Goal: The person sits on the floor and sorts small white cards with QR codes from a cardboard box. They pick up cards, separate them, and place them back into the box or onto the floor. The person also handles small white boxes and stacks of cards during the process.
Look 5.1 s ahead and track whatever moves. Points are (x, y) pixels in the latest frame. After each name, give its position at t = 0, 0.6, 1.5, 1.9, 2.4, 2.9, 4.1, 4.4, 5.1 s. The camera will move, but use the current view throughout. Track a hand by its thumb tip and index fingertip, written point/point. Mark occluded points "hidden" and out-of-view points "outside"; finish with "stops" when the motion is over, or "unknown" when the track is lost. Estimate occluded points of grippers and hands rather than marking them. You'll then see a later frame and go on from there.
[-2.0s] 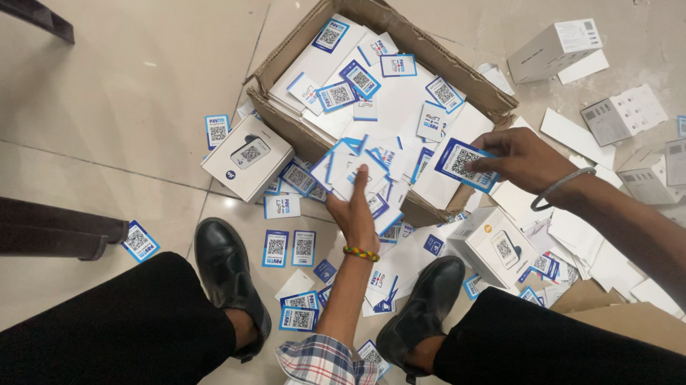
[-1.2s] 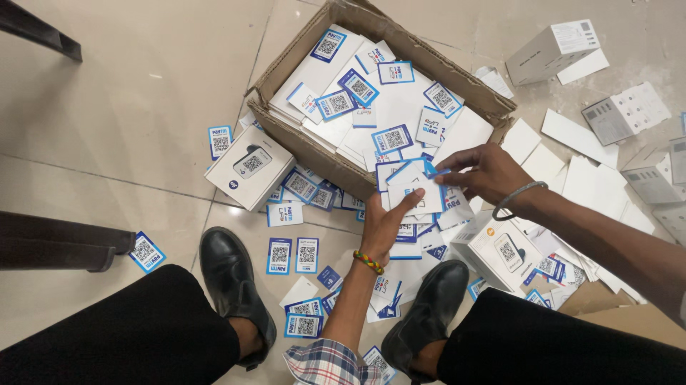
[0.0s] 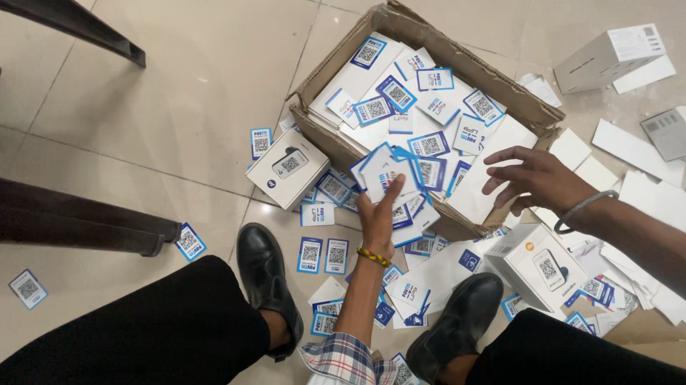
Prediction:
bunch of Paytm QR cards: (394, 190) (407, 195) (420, 200) (398, 197) (413, 197) (467, 209) (428, 190) (432, 176) (394, 130)
Paytm UPI card with pink writing: hidden hidden hidden (458, 212) (473, 192) hidden (475, 192) (471, 197) (481, 186)
left hand: (402, 179)/(401, 176) (416, 186)/(407, 178) (432, 194)/(428, 188) (396, 184)/(393, 179) (411, 187)/(406, 181) (475, 216)/(462, 199) (426, 193)/(421, 185) (421, 192)/(422, 180) (414, 162)/(381, 143)
right hand: (497, 171)/(487, 169) (495, 177)/(491, 176) (459, 230)/(462, 223) (488, 215)/(481, 206) (527, 213)/(520, 210) (487, 211)/(487, 208) (491, 216)/(485, 181) (475, 225)/(460, 171) (480, 192)/(483, 180)

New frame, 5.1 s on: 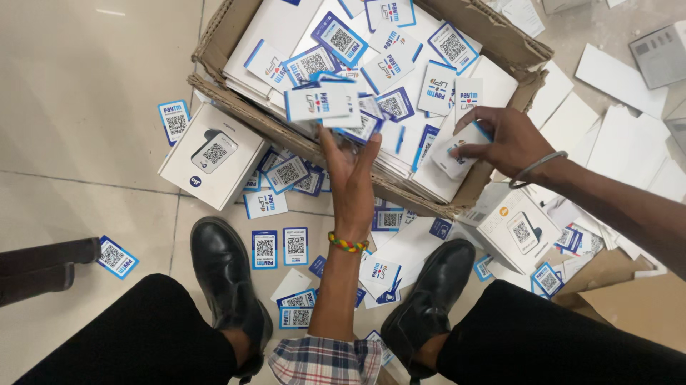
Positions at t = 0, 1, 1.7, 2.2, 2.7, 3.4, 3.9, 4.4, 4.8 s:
bunch of Paytm QR cards: (338, 110) (345, 127) stops
Paytm UPI card with pink writing: (462, 151) (542, 180) (545, 194) (543, 198) (527, 207) (513, 207) (525, 218) (529, 225) (524, 228)
left hand: (375, 140)/(332, 111) (504, 203)/(495, 166) (526, 249)/(499, 146) (521, 249)/(497, 152) (520, 251)/(514, 163) (508, 234)/(487, 147) (508, 253)/(499, 165) (501, 252)/(500, 175) (498, 250)/(490, 175)
right hand: (460, 156)/(463, 139) (519, 212)/(537, 142) (555, 172)/(489, 181) (573, 149)/(498, 167) (550, 172)/(491, 184) (518, 229)/(506, 159) (525, 247)/(513, 159) (529, 255)/(516, 171) (527, 263)/(508, 174)

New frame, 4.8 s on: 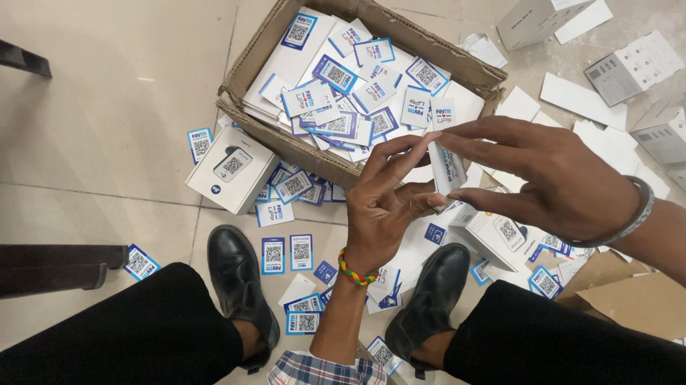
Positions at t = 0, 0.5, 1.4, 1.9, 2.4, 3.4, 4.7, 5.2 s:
Paytm UPI card with pink writing: (447, 167) (447, 169) (447, 174) (436, 153) (514, 221) (663, 350) (630, 285) (593, 291)
left hand: (442, 198)/(429, 142) (443, 199)/(429, 142) (440, 200)/(429, 146) (429, 177)/(406, 138) unknown
right hand: (464, 205)/(440, 139) (459, 209)/(443, 141) (461, 209)/(440, 144) (433, 197)/(441, 121) (435, 216)/(455, 179) outside (663, 293)/(650, 260) (629, 290)/(608, 265)

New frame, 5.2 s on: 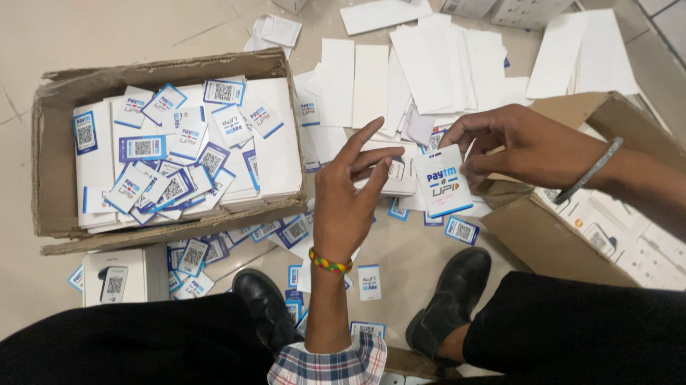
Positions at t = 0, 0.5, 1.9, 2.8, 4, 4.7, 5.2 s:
Paytm UPI card with pink writing: (443, 182) (455, 215) (579, 24) outside (519, 39) (544, 15) (513, 27)
blue and white Paytm QR card: hidden (315, 279) (455, 78) outside (494, 25) (493, 15) (493, 35)
left hand: (391, 165)/(385, 125) (361, 284)/(353, 250) (431, 100)/(448, 77) outside (505, 118)/(486, 22) (504, 106)/outside (501, 108)/(482, 24)
right hand: (464, 164)/(443, 149) (443, 204)/(426, 196) (641, 11)/outside outside (529, 68)/outside (572, 9)/outside (525, 36)/outside

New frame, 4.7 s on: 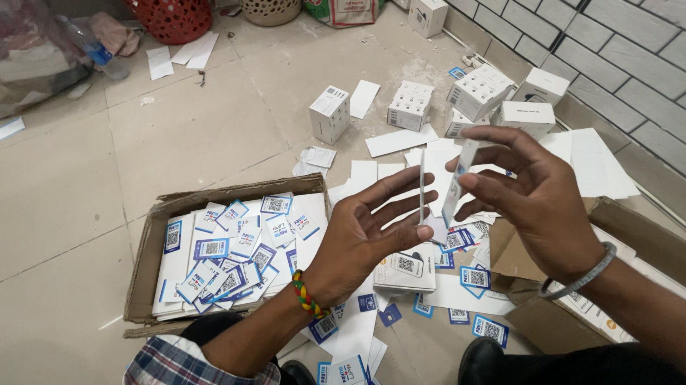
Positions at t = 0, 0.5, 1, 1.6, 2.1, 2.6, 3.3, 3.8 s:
Paytm UPI card with pink writing: (459, 182) (441, 188) (450, 186) (448, 203) (449, 208) (447, 210) (434, 184) (428, 189)
blue and white Paytm QR card: (421, 187) (428, 194) (433, 196) (440, 206) (444, 210) (444, 213) (432, 182) (426, 188)
left hand: (428, 238)/(421, 172) (432, 237)/(428, 184) (435, 249)/(426, 173) (439, 261)/(432, 177) (439, 264)/(437, 181) (436, 261)/(437, 184) (407, 215)/(398, 163) (396, 204)/(396, 167)
right hand: (467, 182)/(468, 134) (444, 196)/(446, 154) (452, 216)/(444, 152) (457, 240)/(447, 164) (464, 243)/(454, 168) (464, 246)/(454, 172) (468, 184)/(460, 154) (471, 191)/(463, 170)

